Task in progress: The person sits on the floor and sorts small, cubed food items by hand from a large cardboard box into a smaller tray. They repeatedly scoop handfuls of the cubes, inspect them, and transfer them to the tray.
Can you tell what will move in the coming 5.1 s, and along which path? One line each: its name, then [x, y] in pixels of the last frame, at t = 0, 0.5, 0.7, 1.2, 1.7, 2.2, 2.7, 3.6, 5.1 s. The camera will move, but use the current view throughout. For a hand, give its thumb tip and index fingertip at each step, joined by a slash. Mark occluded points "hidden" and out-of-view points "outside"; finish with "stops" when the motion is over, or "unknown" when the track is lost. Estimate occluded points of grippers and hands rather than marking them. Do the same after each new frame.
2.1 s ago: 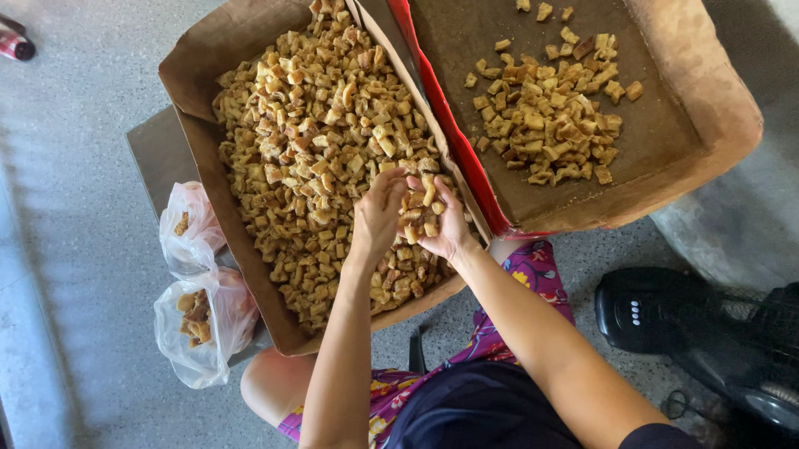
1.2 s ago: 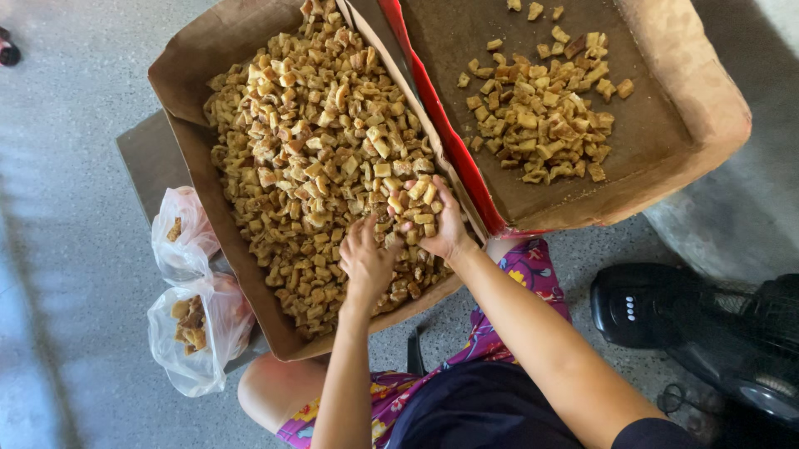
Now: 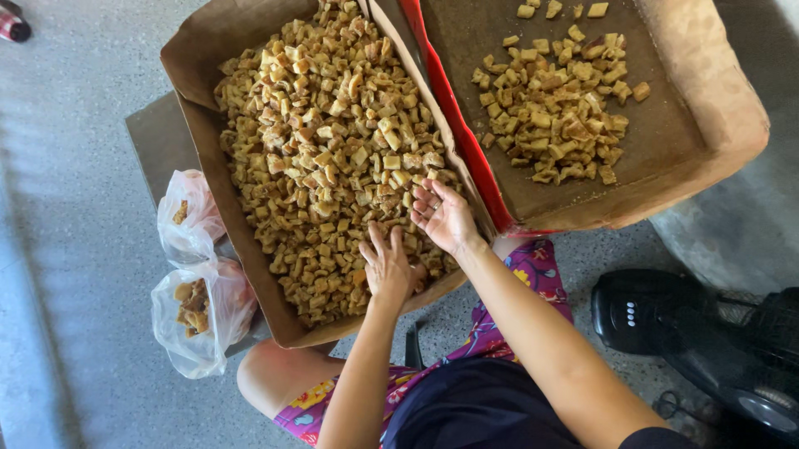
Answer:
handful of golden food cubes: hidden [379, 235] [385, 198] [419, 210] [418, 205] [426, 205] [430, 202] [427, 199] [441, 196]
left hand: [420, 270]/[393, 226] [390, 245]/[377, 227] [393, 218]/[389, 208] [406, 185]/[400, 171] [384, 226]/[367, 213] [414, 291]/[390, 253] [358, 223]/[356, 219] [380, 204]/[385, 185] [187, 289]/[179, 291]
right hand: [436, 184]/[426, 183] [431, 183]/[418, 182] [435, 176]/[412, 179] [445, 173]/[402, 177] [446, 171]/[408, 171] [446, 171]/[420, 179] [445, 169]/[424, 175] [431, 179]/[423, 172] [461, 169]/[439, 175]

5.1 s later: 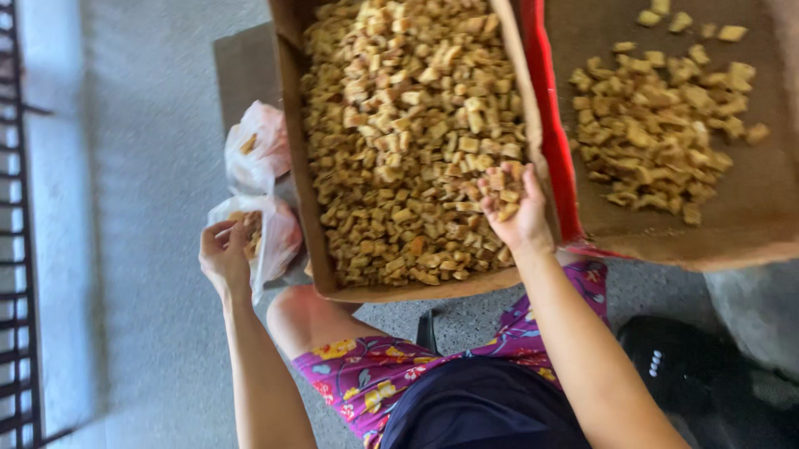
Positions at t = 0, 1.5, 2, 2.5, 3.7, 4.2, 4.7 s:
handful of golden food cubes: [504, 190] [504, 191] [493, 192] [492, 194] [488, 194] [493, 192] [543, 167]
left hand: [240, 224]/[233, 224] [467, 193]/[478, 154] [444, 210]/[446, 185] [482, 162]/[469, 178] [450, 170]/[447, 156] [467, 229]/[447, 198] [468, 227]/[448, 199]
right hand: [533, 166]/[508, 167] [528, 170]/[513, 163] [523, 168]/[500, 160] [529, 163]/[489, 161] [514, 168]/[485, 166] [517, 169]/[497, 166] [580, 138]/[556, 135]

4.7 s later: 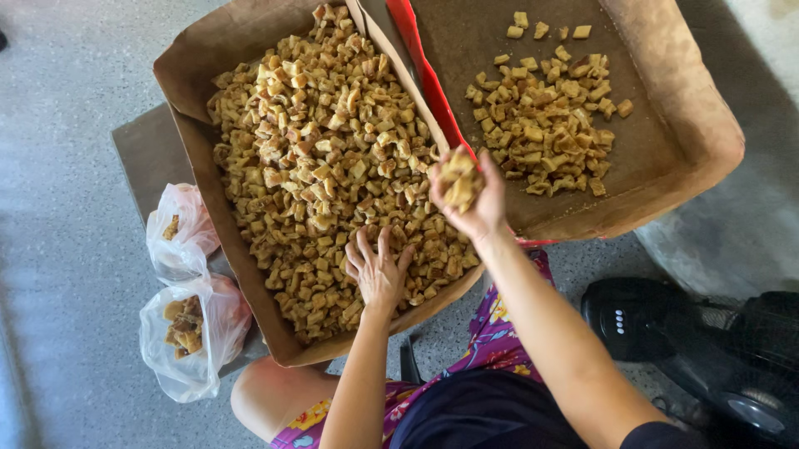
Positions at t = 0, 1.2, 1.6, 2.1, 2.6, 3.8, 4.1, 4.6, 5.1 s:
handful of golden food cubes: hidden [380, 240] [414, 227] [417, 220] [433, 212] [424, 215] stops
left hand: [411, 249]/[386, 228] [380, 258]/[376, 236] [408, 201]/[407, 195] [389, 206]/[383, 193] [422, 252]/[403, 216] [411, 189]/[418, 179] [402, 197]/[407, 181] [371, 231]/[358, 215] [386, 268]/[374, 239]
right hand: [484, 150]/[463, 151] [433, 191]/[415, 193] [437, 183]/[399, 194] [436, 188]/[410, 193] [455, 180]/[430, 175] [445, 185]/[415, 192] [446, 184]/[410, 188] [435, 185]/[415, 185] [444, 184]/[416, 183]

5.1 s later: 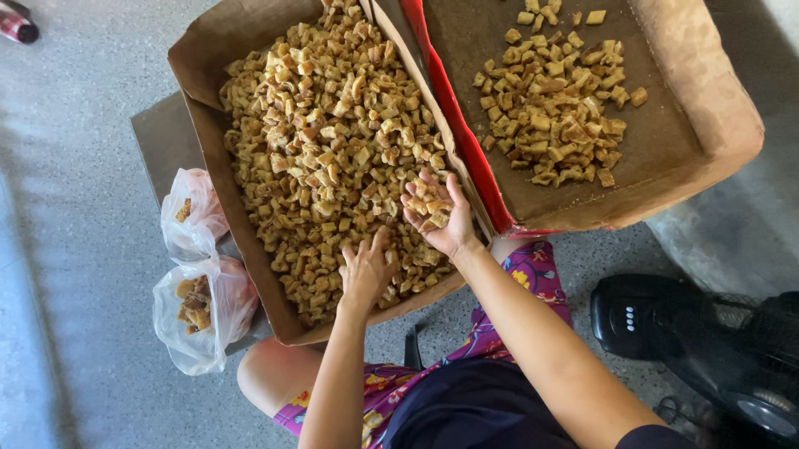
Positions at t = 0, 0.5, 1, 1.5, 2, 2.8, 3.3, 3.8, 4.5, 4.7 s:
handful of golden food cubes: [431, 203] [424, 210] [427, 206] [425, 209] [419, 208] [583, 113] hidden hidden hidden hidden
left hand: [393, 258]/[382, 229] [388, 215]/[387, 196] [410, 201]/[409, 195] [412, 188]/[411, 182] [373, 202]/[367, 190] [419, 191]/[403, 178] [422, 224]/[411, 191] [380, 232]/[372, 215] [375, 216]/[369, 207] [360, 211]/[364, 210]
right hand: [452, 175]/[424, 173] [449, 174]/[415, 176] [448, 177]/[416, 180] [443, 178]/[414, 186] [442, 175]/[411, 180] [633, 68]/[631, 92] [405, 178]/[412, 146] [400, 233]/[391, 203] [416, 193]/[395, 194] [409, 205]/[394, 190]

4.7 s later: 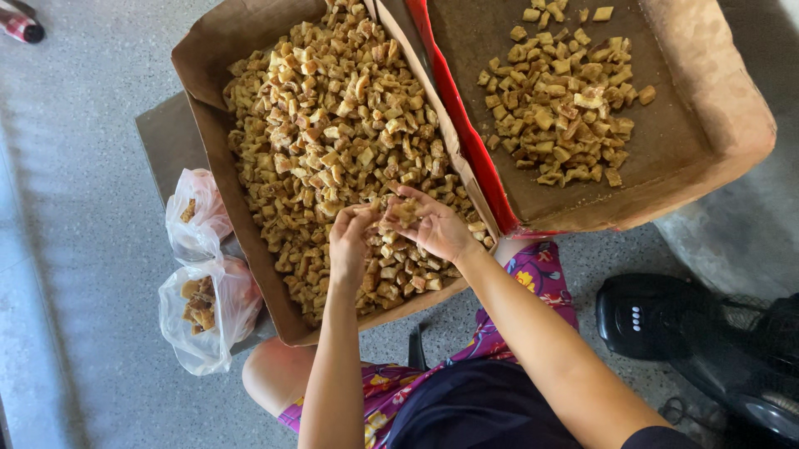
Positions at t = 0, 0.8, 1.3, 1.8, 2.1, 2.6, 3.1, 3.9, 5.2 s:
handful of golden food cubes: [399, 212] [398, 217] [414, 208] [436, 205] [437, 206] [412, 219] [404, 219] [409, 212] [420, 210]
left hand: [364, 211]/[368, 210] [392, 220]/[390, 214] [396, 220]/[393, 210] [367, 215]/[362, 200] [399, 221]/[390, 206] [386, 211]/[393, 197] [398, 210]/[392, 203] [366, 203]/[381, 198] [386, 226]/[381, 211]
right hand: [414, 205]/[399, 189] [406, 216]/[400, 207] [433, 186]/[404, 189] [449, 176]/[430, 179] [460, 181]/[435, 179] [420, 189]/[401, 200] [410, 205]/[400, 205] [422, 194]/[408, 189] [434, 193]/[407, 189]

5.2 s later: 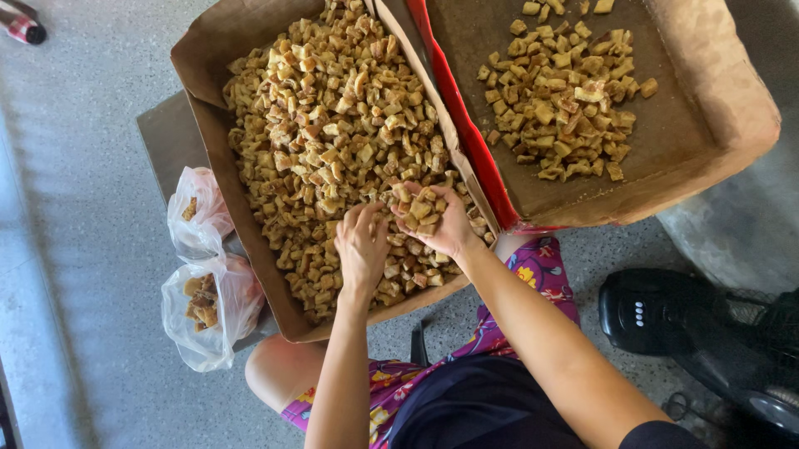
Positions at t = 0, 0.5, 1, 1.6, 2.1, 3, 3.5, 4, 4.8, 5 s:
handful of golden food cubes: [419, 207] [419, 220] [424, 207] [428, 206] [420, 212] [429, 204] [563, 77] hidden hidden hidden
left hand: [386, 223]/[381, 208] [406, 203]/[401, 198] [379, 213]/[373, 188] [377, 235]/[375, 224] [393, 204]/[411, 196] [413, 262]/[388, 233] [388, 254]/[382, 237] [395, 197]/[398, 184] [368, 201]/[365, 187] [406, 232]/[393, 208]
right hand: [434, 189]/[407, 186] [418, 193]/[406, 209] [435, 181]/[414, 181] [443, 178]/[423, 173] [440, 178]/[405, 178] [449, 169]/[420, 177] [604, 42]/[582, 56] [427, 176]/[399, 183] [427, 184]/[410, 178] [419, 193]/[408, 178]

